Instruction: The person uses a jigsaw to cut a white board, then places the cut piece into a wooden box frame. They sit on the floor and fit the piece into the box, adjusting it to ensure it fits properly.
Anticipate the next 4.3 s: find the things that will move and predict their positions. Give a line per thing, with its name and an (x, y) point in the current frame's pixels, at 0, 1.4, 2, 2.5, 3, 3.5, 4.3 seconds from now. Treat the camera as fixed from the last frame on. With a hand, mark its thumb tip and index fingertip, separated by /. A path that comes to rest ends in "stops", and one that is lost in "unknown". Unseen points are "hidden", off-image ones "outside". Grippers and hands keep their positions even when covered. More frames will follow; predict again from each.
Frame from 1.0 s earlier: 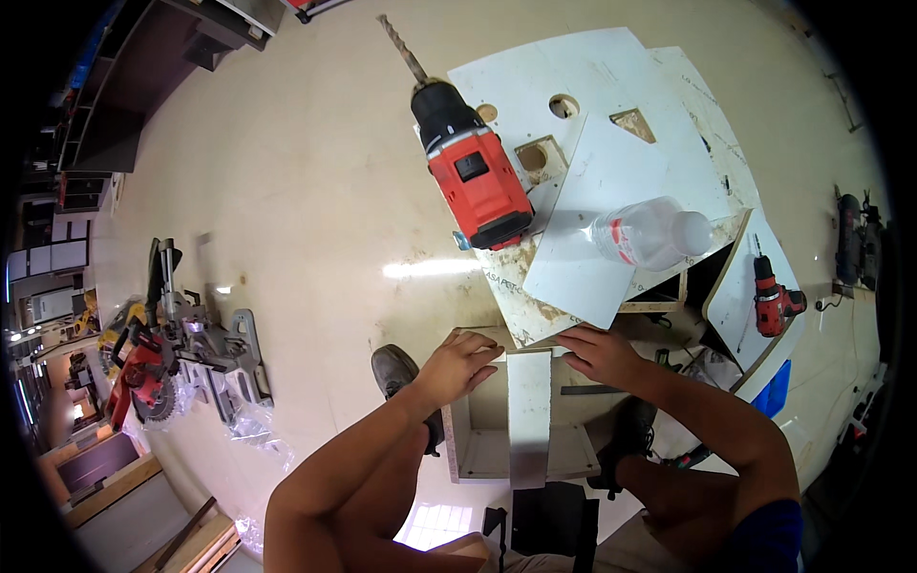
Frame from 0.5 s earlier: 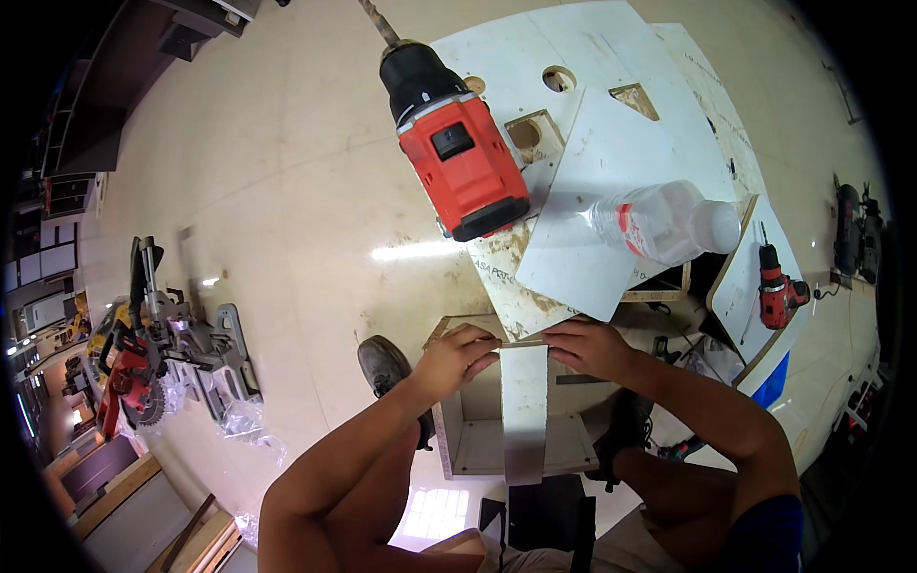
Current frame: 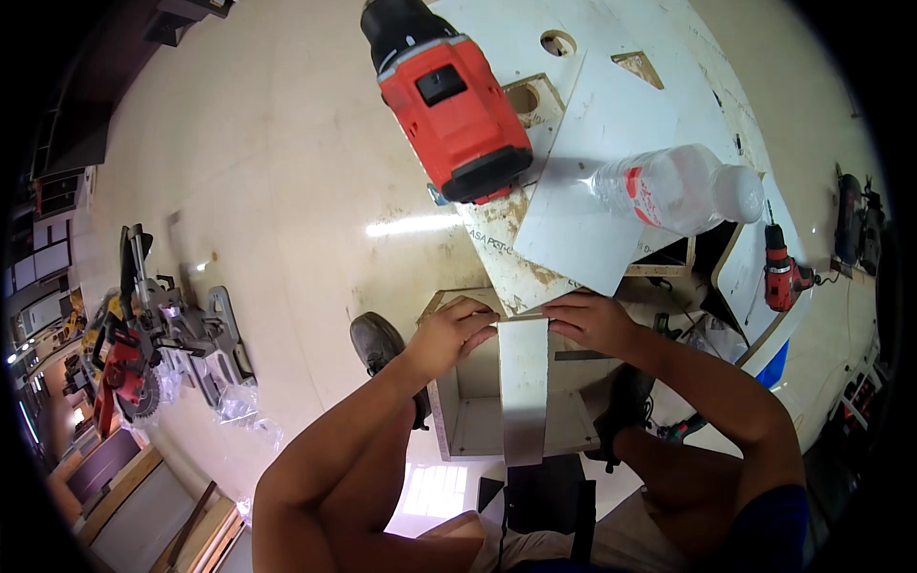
left hand: (491, 335)/(494, 320) (478, 345)/(485, 312) (494, 358)/(495, 321) (496, 356)/(495, 318) (495, 351)/(495, 316) stops
right hand: (555, 328)/(549, 313) (579, 340)/(567, 306) (558, 348)/(551, 319) (561, 345)/(553, 317) (559, 343)/(552, 312) stops

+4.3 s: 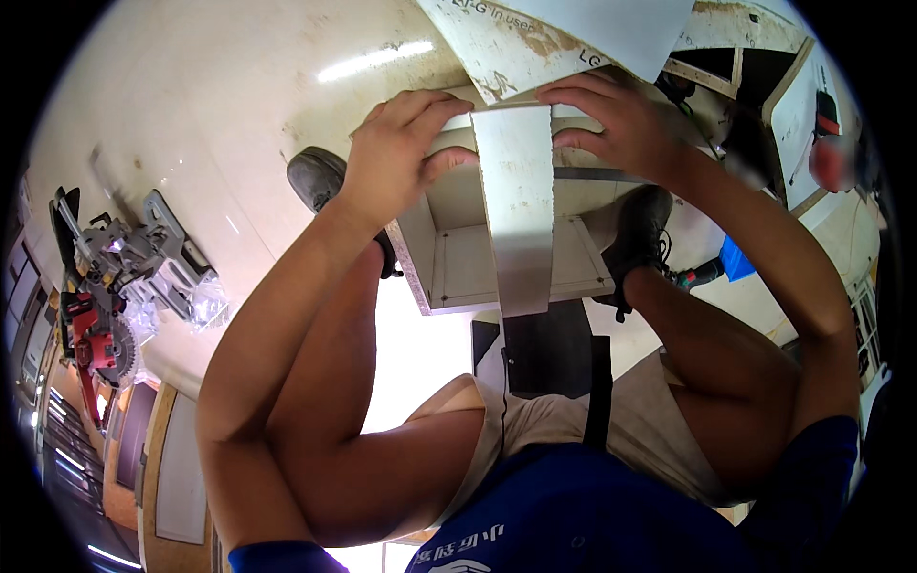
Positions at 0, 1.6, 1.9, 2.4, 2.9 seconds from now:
narrow white board: (519, 211) (545, 366) stops
left hand: (473, 157)/(464, 110) (404, 408)/(408, 386) (361, 405)/(369, 373) (398, 430)/(408, 396) (390, 497)/(342, 484)
right hand: (562, 143)/(550, 100) (628, 448)/(625, 449) (614, 460)/(626, 449) (616, 462)/(620, 456) (604, 449)/(607, 443)

